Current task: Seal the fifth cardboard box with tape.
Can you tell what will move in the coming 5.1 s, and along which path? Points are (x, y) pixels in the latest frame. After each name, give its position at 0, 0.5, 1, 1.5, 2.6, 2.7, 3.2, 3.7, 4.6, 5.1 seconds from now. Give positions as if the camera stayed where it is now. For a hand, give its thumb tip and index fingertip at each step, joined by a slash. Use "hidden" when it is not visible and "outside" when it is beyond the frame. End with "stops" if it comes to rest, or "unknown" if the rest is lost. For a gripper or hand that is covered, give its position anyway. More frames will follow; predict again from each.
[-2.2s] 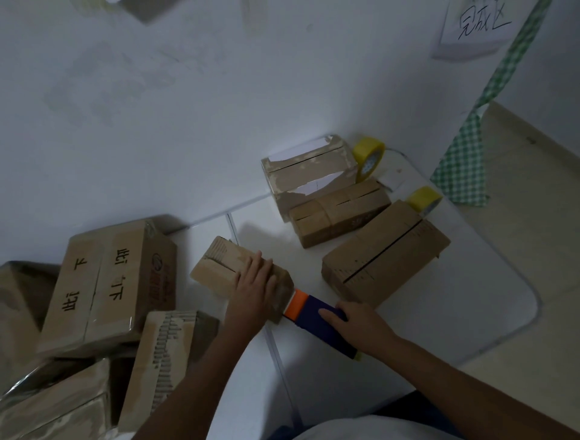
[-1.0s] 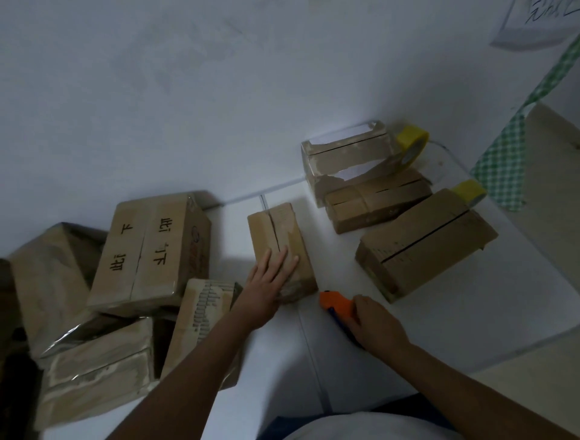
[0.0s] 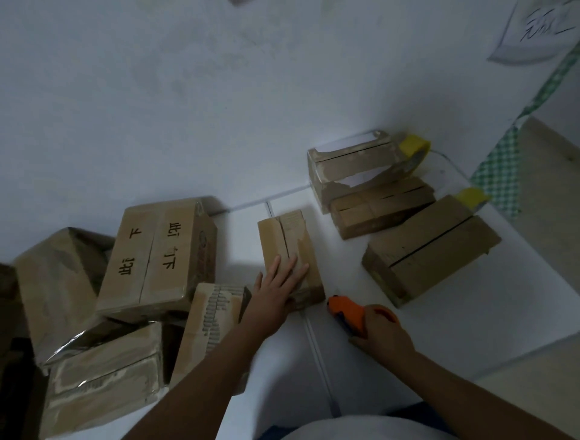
small narrow cardboard box: (291, 259) (315, 278) (318, 261) (318, 261) (318, 261) (318, 261) (318, 261) (318, 261) (318, 261) (319, 255)
orange and blue tape dispenser: (361, 321) (368, 276) (389, 290) (386, 292) (392, 302) (391, 300) (389, 297) (368, 305) stops
left hand: (295, 301)/(305, 263) (306, 322)/(328, 284) (316, 283)/(332, 260) (342, 275)/(350, 279) (280, 288)/(284, 293) (281, 287)/(286, 292) (292, 284)/(290, 293) (283, 281)/(275, 289) (268, 270)/(266, 282) (325, 269)/(332, 248)
right hand: (348, 336)/(360, 320) (388, 276)/(386, 288) (398, 271)/(411, 293) (390, 270)/(399, 288) (378, 285)/(404, 292) (377, 283)/(404, 290) (371, 280)/(398, 286) (356, 287)/(381, 294) stops

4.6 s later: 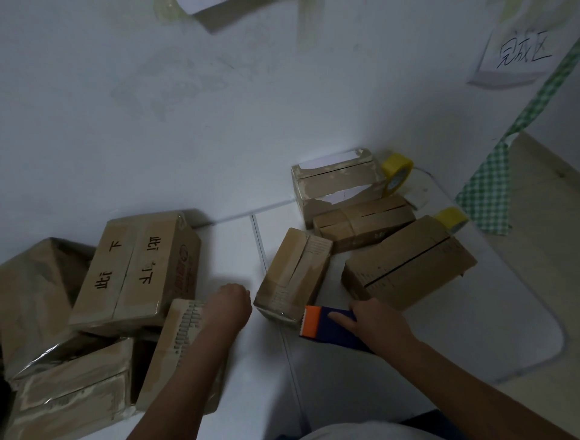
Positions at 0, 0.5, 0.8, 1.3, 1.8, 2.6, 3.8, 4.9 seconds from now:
small narrow cardboard box: (294, 277) (297, 273) (296, 273) (295, 274) (294, 278) (288, 283) (284, 293) (285, 292)
orange and blue tape dispenser: (340, 328) (339, 327) (342, 329) (344, 331) (369, 335) (366, 338) (354, 348) (354, 348)
left hand: (243, 288)/(241, 300) (299, 290)/(308, 267) (299, 294)/(307, 267) (299, 296)/(305, 269) (305, 301)/(306, 272) (316, 323)/(318, 290) (284, 305)/(292, 286) (307, 339)/(292, 293)
right hand: (330, 310)/(354, 320) (329, 310)/(354, 319) (333, 308)/(358, 324) (336, 313)/(360, 322) (363, 321)/(386, 325) (355, 321)/(374, 319) (318, 323)/(311, 331) (329, 319)/(321, 329)

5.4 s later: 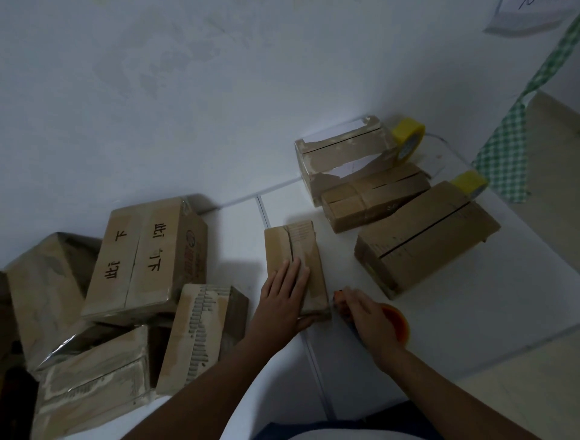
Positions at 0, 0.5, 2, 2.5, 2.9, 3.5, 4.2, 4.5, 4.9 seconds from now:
left hand: (319, 316)/(304, 268) (321, 314)/(303, 269) (267, 254)/(272, 249) (250, 325)/(273, 325) (266, 325)/(273, 328) (273, 314)/(278, 315) (274, 327)/(280, 300) (249, 340)/(223, 296) (252, 391)/(213, 320)
right hand: (345, 290)/(335, 302) (334, 292)/(333, 298) (305, 311)/(297, 287) (290, 322)/(287, 286) (292, 321)/(286, 284) (290, 319)/(285, 284) (292, 319)/(287, 285) (284, 323)/(285, 291) (286, 326)/(288, 292)

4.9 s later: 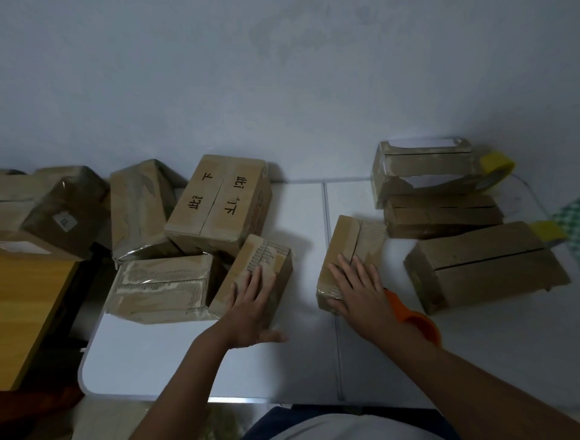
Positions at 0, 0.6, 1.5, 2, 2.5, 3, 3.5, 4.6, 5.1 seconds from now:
small narrow cardboard box: (351, 263) (350, 264) (343, 264) (334, 242) (332, 232) (338, 226) (342, 240) (371, 260) (371, 260)
orange and blue tape dispenser: (411, 323) (411, 323) (411, 323) (411, 323) (411, 323) (408, 316) (411, 304) (436, 304) (436, 310)
left hand: (290, 337)/(270, 270) (274, 297)/(267, 269) (375, 290)/(348, 248) (342, 283)/(350, 236) (332, 241)/(344, 214) (335, 259)/(364, 239) (326, 278)/(354, 252) (371, 263)/(381, 281) (379, 283)/(385, 283)
right hand: (330, 297)/(337, 270) (330, 302)/(334, 270) (377, 264)/(376, 252) (383, 241)/(388, 232) (377, 243)/(372, 238) (399, 307)/(415, 325) (419, 311)/(418, 318) (437, 279)/(438, 303) (433, 285)/(435, 303)

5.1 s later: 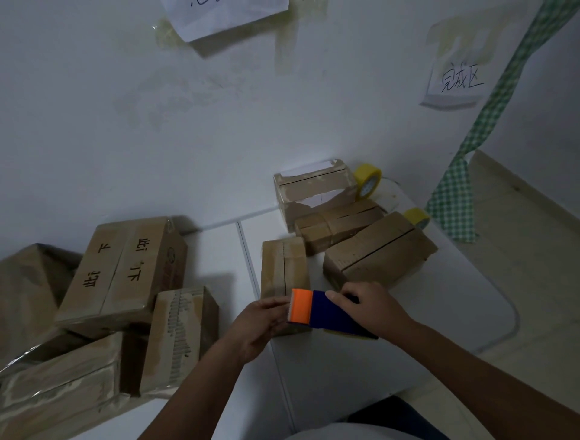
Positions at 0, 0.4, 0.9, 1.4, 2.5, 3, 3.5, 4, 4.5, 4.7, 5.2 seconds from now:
small narrow cardboard box: (285, 283) (285, 283) (285, 283) (285, 283) (285, 283) (279, 276) (280, 275) (272, 279) (272, 279) (274, 280) (269, 281)
orange and blue tape dispenser: (329, 312) (325, 309) (355, 317) (354, 309) (338, 320) (335, 319) (343, 320) (355, 321) (347, 322) (342, 323) (344, 326)
left hand: (289, 303)/(296, 301) (278, 299)/(288, 300) (237, 311)/(243, 314) (253, 310)/(248, 311) (233, 292)/(240, 300) (289, 289)/(296, 266) (299, 297)/(305, 276) (296, 294)/(295, 275) (299, 302)/(300, 301) (300, 303)/(302, 302) (293, 301)/(296, 300)
right hand: (329, 290)/(339, 304) (318, 293)/(337, 303) (341, 306)/(365, 307) (337, 296)/(369, 298) (323, 304)/(351, 309) (320, 304)/(346, 309) (333, 306)/(360, 311) (345, 306)/(372, 313) (338, 305)/(355, 305) (336, 305)/(353, 312) (340, 325)/(347, 330)

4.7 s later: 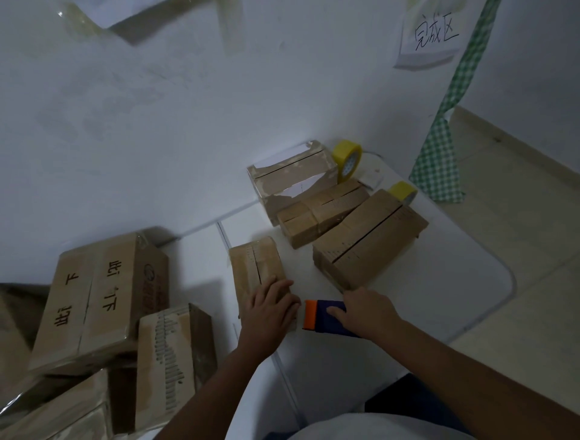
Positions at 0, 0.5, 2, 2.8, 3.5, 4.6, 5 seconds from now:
left hand: (293, 306)/(295, 303) (285, 306)/(288, 303) (289, 326)/(276, 289) (285, 322)/(276, 289) (285, 329)/(280, 292) (215, 345)/(233, 348) (231, 340)/(233, 340)
right hand: (330, 302)/(349, 306) (338, 320)/(346, 325) (304, 301)/(303, 309) (281, 300)/(284, 293) (284, 325)/(289, 309) (264, 341)/(255, 303) (260, 341)/(255, 305)

